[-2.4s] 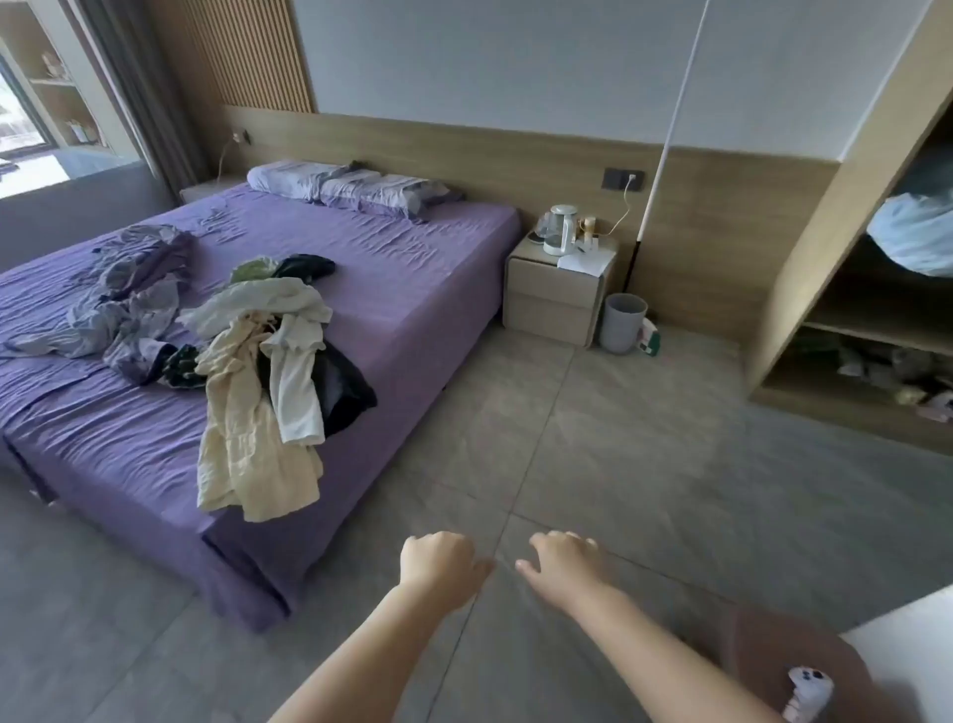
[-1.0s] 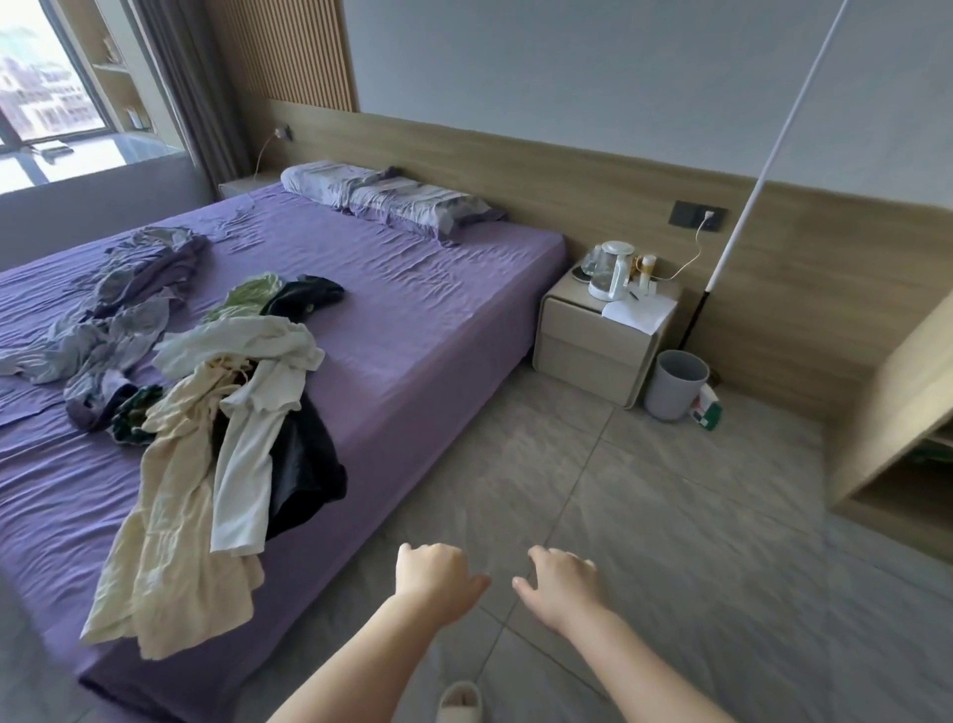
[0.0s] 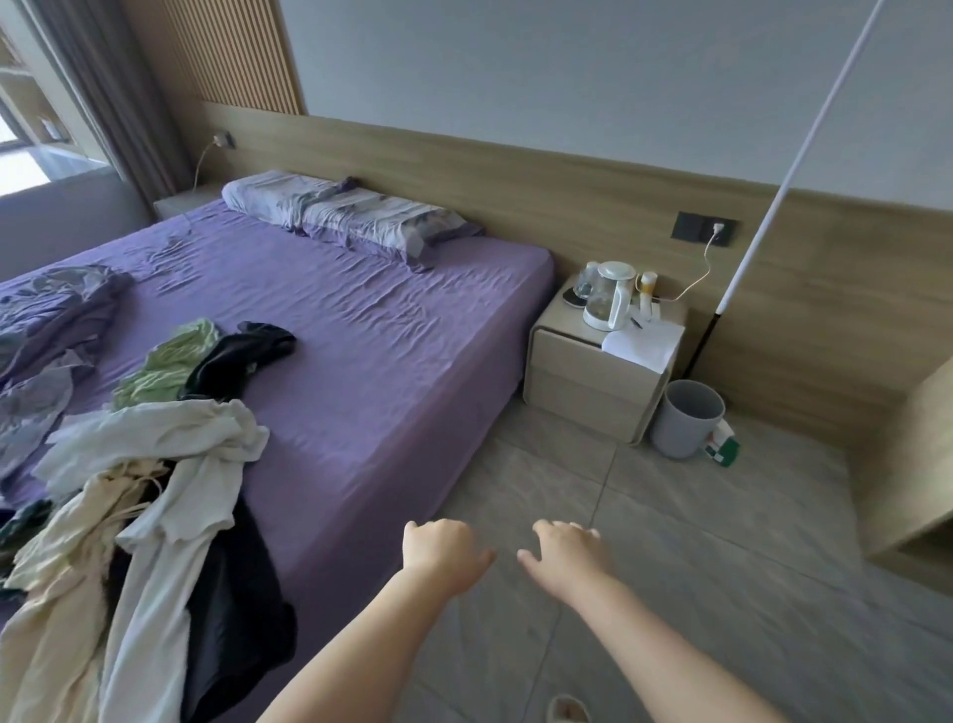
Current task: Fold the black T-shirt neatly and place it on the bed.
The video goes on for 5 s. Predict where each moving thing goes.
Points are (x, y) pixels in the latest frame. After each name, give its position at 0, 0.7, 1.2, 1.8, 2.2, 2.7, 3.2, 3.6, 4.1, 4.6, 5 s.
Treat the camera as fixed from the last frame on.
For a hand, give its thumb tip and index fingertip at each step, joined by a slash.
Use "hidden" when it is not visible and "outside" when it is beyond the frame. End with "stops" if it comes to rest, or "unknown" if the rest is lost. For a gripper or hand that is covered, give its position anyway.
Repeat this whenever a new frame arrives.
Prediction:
left hand: (487, 543)/(460, 559) (519, 429)/(498, 449) (491, 387)/(474, 399) (465, 340)/(452, 354) (448, 321)/(441, 337) (395, 327)/(389, 346) (347, 319)/(339, 337) (324, 307)/(317, 324) (292, 301)/(284, 317) (265, 327)/(250, 330) (258, 341)/(241, 335)
right hand: (520, 545)/(537, 532) (540, 420)/(549, 416) (513, 382)/(522, 381) (481, 334)/(488, 335) (457, 310)/(460, 310) (407, 315)/(409, 315) (361, 310)/(367, 310) (341, 300)/(346, 301) (302, 298)/(308, 300) (276, 319)/(283, 321) (271, 332)/(281, 331)

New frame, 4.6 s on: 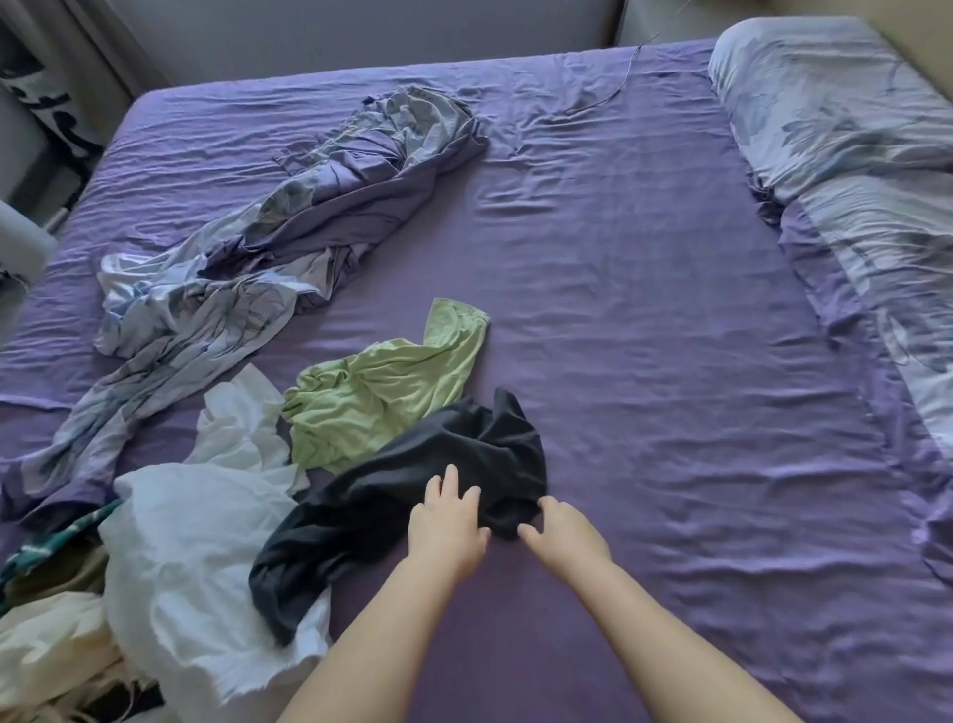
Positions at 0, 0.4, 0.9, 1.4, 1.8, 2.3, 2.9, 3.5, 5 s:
black T-shirt: (410, 489) (410, 489) (386, 498) (505, 597) (633, 707) outside hidden outside (564, 674)
left hand: (488, 521)/(474, 483) (476, 496)/(472, 446) (479, 462)/(495, 403) (545, 458)/(545, 437) (561, 441)/(562, 403) outside unknown
right hand: (523, 519)/(540, 504) (515, 481)/(539, 473) (505, 471)/(481, 456) (555, 502)/(553, 461) (770, 602)/(803, 629) unknown

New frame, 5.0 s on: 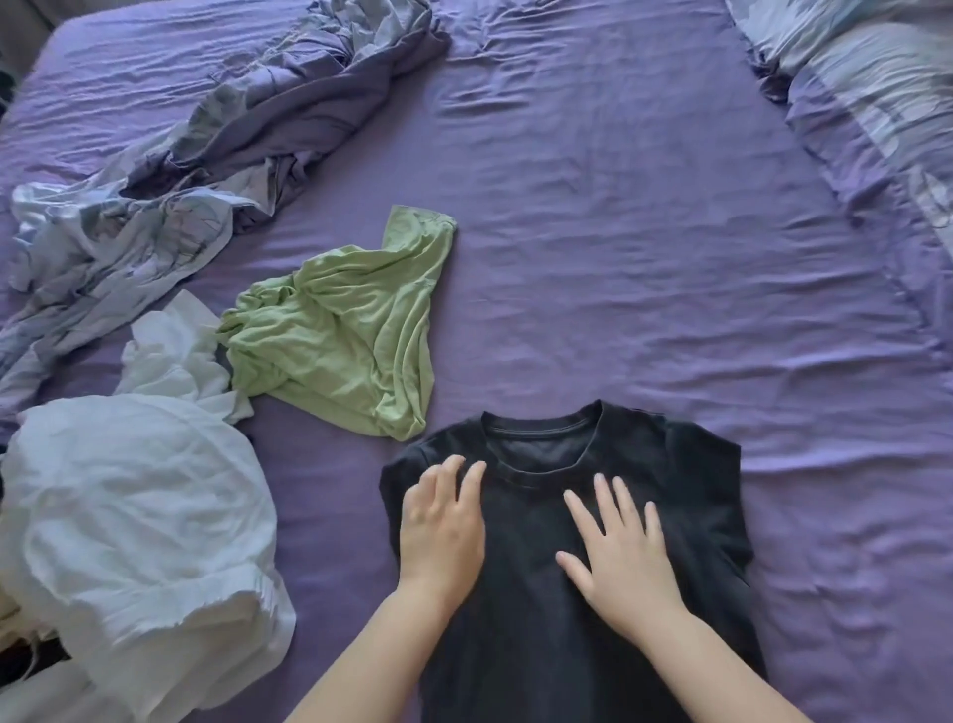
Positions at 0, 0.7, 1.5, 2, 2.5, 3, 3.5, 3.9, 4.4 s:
black T-shirt: (551, 596) (577, 592) (583, 590) (584, 591) (592, 585) (595, 591) (592, 603) (568, 605) (570, 589)
left hand: (478, 536)/(478, 481) (416, 465)/(406, 477) (445, 508)/(435, 478) (400, 531)/(424, 490) (437, 511)/(450, 466) (447, 536)/(453, 477) (438, 614)/(429, 611) (363, 609)/(368, 583) (411, 632)/(411, 593)
right hand: (557, 556)/(570, 493) (436, 577)/(436, 507) (479, 525)/(478, 480) (428, 554)/(443, 503) (478, 504)/(469, 469) (478, 561)/(478, 517) (491, 553)/(465, 526) (419, 537)/(404, 502) (454, 507)/(423, 463)

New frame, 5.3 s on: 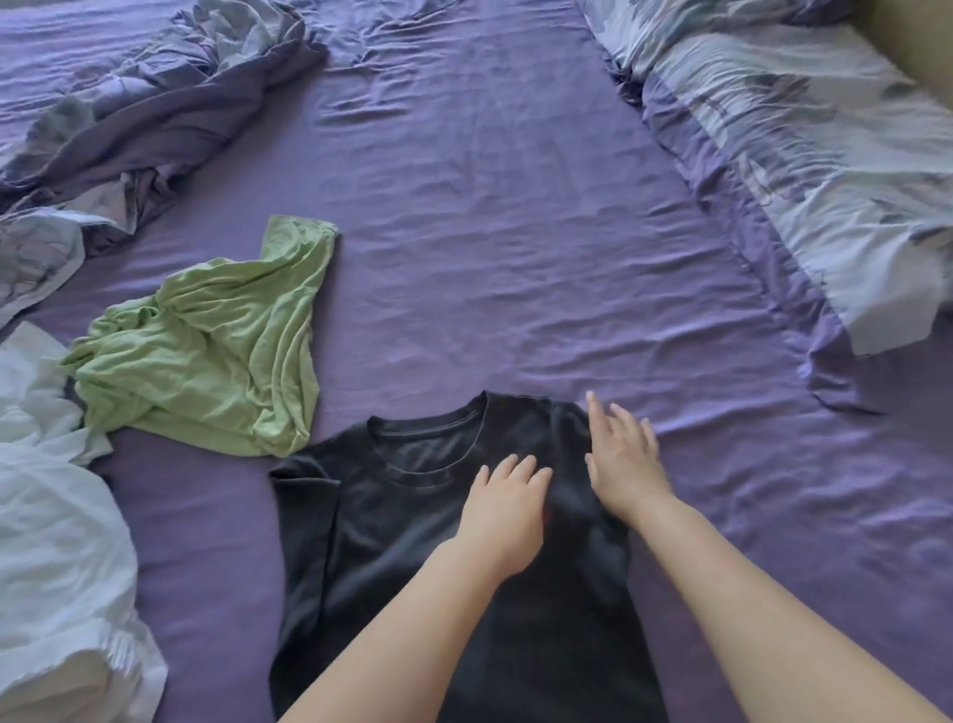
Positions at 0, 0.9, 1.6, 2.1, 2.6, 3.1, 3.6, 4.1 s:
black T-shirt: (462, 574) (466, 579) (474, 583) (473, 585) (485, 580) (455, 583) (482, 617) (482, 617)
left hand: (536, 499)/(543, 457) (571, 433)/(544, 427) (528, 447)/(534, 377) (548, 458)/(507, 414) (538, 448)/(584, 414) (558, 508)/(567, 457) (451, 630)/(440, 568) outside/(401, 680)
right hand: (595, 444)/(596, 388) (546, 513)/(540, 450) (579, 566)/(566, 533) (586, 563)/(605, 517) (610, 541)/(592, 520) (585, 586)/(577, 545) (510, 646)/(502, 575) outside/(487, 707)

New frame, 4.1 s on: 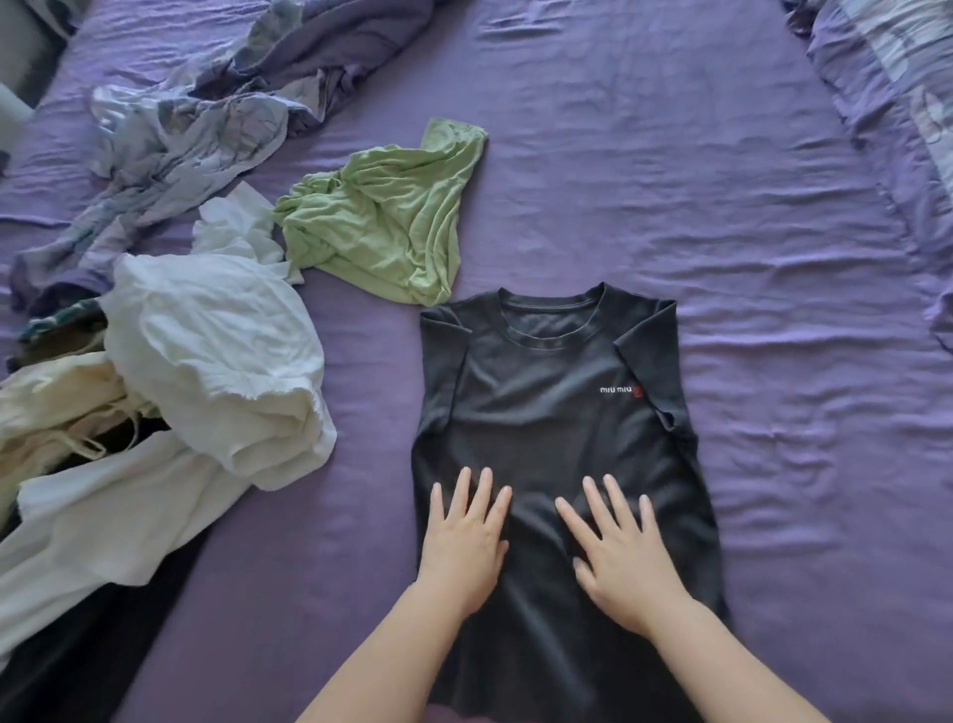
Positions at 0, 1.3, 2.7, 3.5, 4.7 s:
black T-shirt: (558, 492) (558, 492) (548, 440) (562, 410) (564, 420)
left hand: (504, 533)/(504, 478) (407, 687)/(440, 608) (479, 499)/(473, 481) (447, 284)/(456, 285) (482, 281)/(480, 283)
right hand: (579, 587)/(567, 516) outside/(650, 642) (708, 493)/(693, 482) (705, 304)/(684, 290) (668, 290)/(656, 286)

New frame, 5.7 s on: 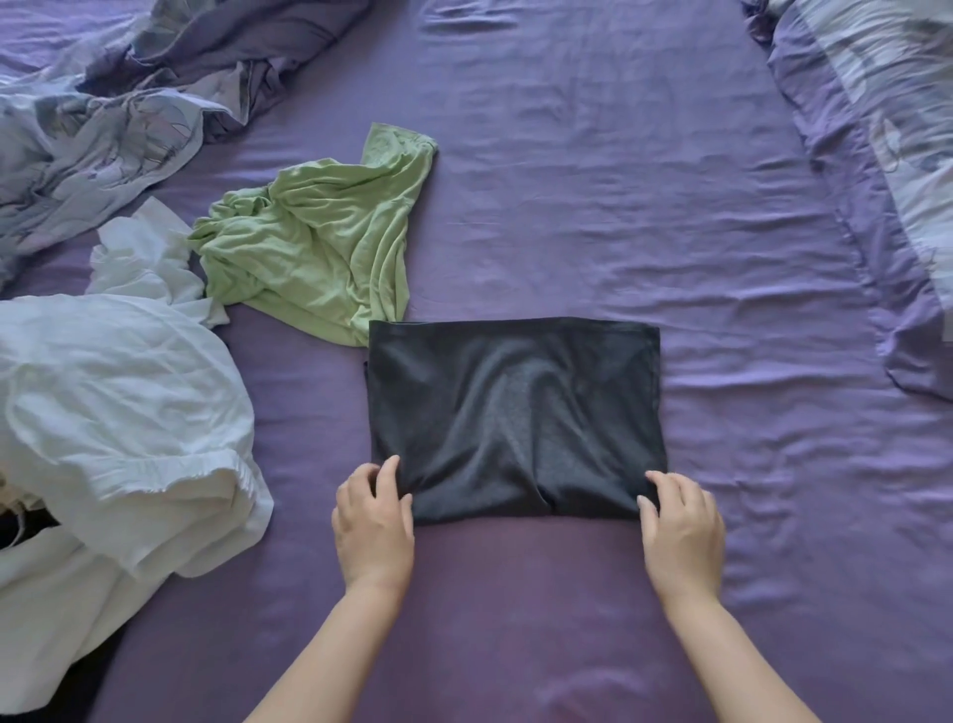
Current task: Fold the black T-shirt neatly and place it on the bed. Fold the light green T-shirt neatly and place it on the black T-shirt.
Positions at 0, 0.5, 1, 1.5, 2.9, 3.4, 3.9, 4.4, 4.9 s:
black T-shirt: (517, 420) (516, 423) (513, 423) (488, 426) (467, 411) (606, 284) (596, 299) stops
left hand: (406, 518)/(391, 475) (333, 500)/(340, 470) (522, 494)/(528, 443) (530, 382)/(532, 390) (435, 415)/(399, 323) (556, 310)/(582, 243) (581, 343)/(579, 306) (475, 351)/(462, 303) (363, 316)/(365, 309)
right hand: (643, 514)/(652, 484) (695, 498)/(691, 492) (635, 456)/(671, 450) (561, 443)/(561, 388) (508, 418)/(504, 356) (652, 310)/(647, 242) (587, 339)/(604, 305) (497, 317)/(522, 303) (394, 337)/(372, 291)

